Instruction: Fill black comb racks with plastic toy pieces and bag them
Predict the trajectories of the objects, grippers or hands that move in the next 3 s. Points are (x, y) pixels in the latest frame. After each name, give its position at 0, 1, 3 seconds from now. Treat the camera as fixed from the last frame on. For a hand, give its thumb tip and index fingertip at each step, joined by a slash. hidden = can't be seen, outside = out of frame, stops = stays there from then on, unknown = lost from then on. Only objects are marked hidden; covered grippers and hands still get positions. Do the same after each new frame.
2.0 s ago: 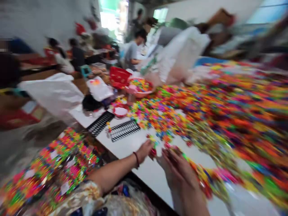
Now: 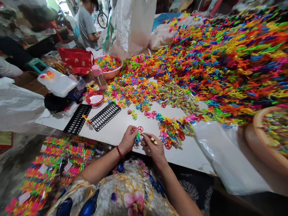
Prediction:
bunch of pale gold toy sticks: (152, 140) (153, 144) (146, 135)

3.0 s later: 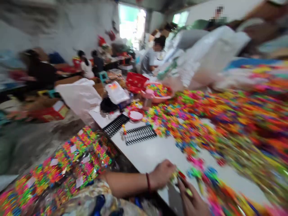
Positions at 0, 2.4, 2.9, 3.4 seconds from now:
yellow plastic toy bike: hidden (169, 144) (170, 172) (177, 180)
left hand: (178, 167)/(173, 172) (178, 142)/(171, 141) (178, 161)/(173, 163) (177, 169)/(177, 170)

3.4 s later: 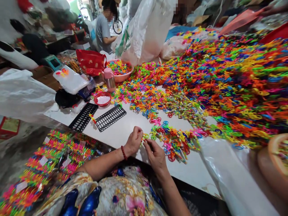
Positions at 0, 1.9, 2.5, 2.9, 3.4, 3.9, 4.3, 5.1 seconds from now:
yellow plastic toy bike: (144, 139) (151, 135) (151, 135) hidden hidden hidden hidden hidden
bright green toy bike: hidden (137, 112) (141, 126) (141, 126) (139, 127) (146, 137) (147, 138) (147, 140)
left hand: (141, 132)/(142, 133) (139, 116)/(139, 112) (140, 127)/(139, 124) (144, 127)/(142, 126) (143, 126)/(139, 126) (149, 128)/(146, 133) (150, 129)/(147, 135) (150, 131)/(146, 136)
right hand: (145, 143)/(143, 140) (165, 107)/(164, 108) (155, 136)/(156, 138) (152, 139)/(150, 138) (151, 141)/(148, 139) (151, 138)/(147, 139) (152, 139)/(148, 139) (149, 143)/(146, 138)

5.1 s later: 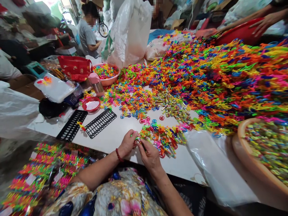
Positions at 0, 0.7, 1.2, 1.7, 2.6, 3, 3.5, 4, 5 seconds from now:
yellow toy bike with blue wheels: hidden hidden (127, 119) (127, 124) (135, 139) (137, 141) (136, 142) stops
left hand: (139, 131)/(136, 137) (127, 116)/(126, 113) (125, 119)/(126, 119) (129, 123)/(125, 119) (135, 130)/(134, 132) (137, 132)/(136, 135) (137, 131)/(136, 134) (128, 113)/(126, 110) (133, 117)/(133, 116)
right hand: (139, 144)/(136, 139) (166, 136)/(168, 126) (145, 146)/(143, 143) (139, 145)/(138, 138) (139, 141)/(140, 140) (139, 142)/(139, 143) (138, 145)/(136, 143) (153, 130)/(152, 129) (167, 113)/(167, 107)

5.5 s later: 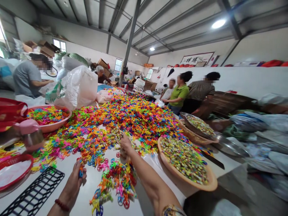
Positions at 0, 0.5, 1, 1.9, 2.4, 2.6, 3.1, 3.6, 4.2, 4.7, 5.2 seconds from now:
orange and blue toy bike: (81, 170) (84, 173) (85, 186) (98, 201) (99, 206) (99, 203) hidden hidden hidden hidden hidden
yellow and red toy bike: hidden hidden hidden hidden hidden hidden hidden (82, 159) (96, 192) (95, 201) (96, 203)
handful of pale gold toy sticks: hidden (113, 149) (108, 188) (109, 215) outside outside (114, 195) (113, 195) (112, 200) (112, 197) (109, 203)
left hand: (83, 161)/(85, 163) (88, 169)/(85, 166) (89, 172)/(86, 177) (100, 194)/(97, 202) (100, 193)/(96, 204) (101, 190)/(95, 201) (85, 160)/(86, 153) (81, 155)/(79, 157) (94, 188)/(94, 187) (98, 190)/(97, 195) (99, 190)/(96, 199)

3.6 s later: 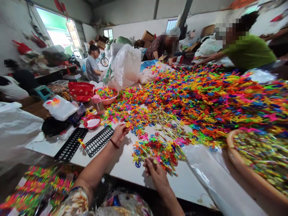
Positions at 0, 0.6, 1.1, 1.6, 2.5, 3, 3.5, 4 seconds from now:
yellow and red toy bike: (127, 127) (137, 151) (137, 156) (137, 157) hidden hidden hidden hidden
lime toy bike with blue wheels: hidden hidden hidden hidden hidden (126, 134) (134, 154) (138, 160)
handful of pale gold toy sticks: (152, 160) (150, 163) (150, 160) (148, 163) (158, 160) (146, 155) (142, 156) (144, 159)
left hand: (126, 124)/(125, 125) (136, 148)/(136, 148) (139, 149)/(138, 154) (139, 150)/(137, 156) unknown
right hand: (146, 159)/(144, 160) (143, 160)/(146, 162) (146, 158)/(145, 158) (143, 160)/(142, 160) (156, 157)/(156, 150) (145, 158)/(143, 156) (140, 157)/(139, 154) (142, 160)/(143, 158)

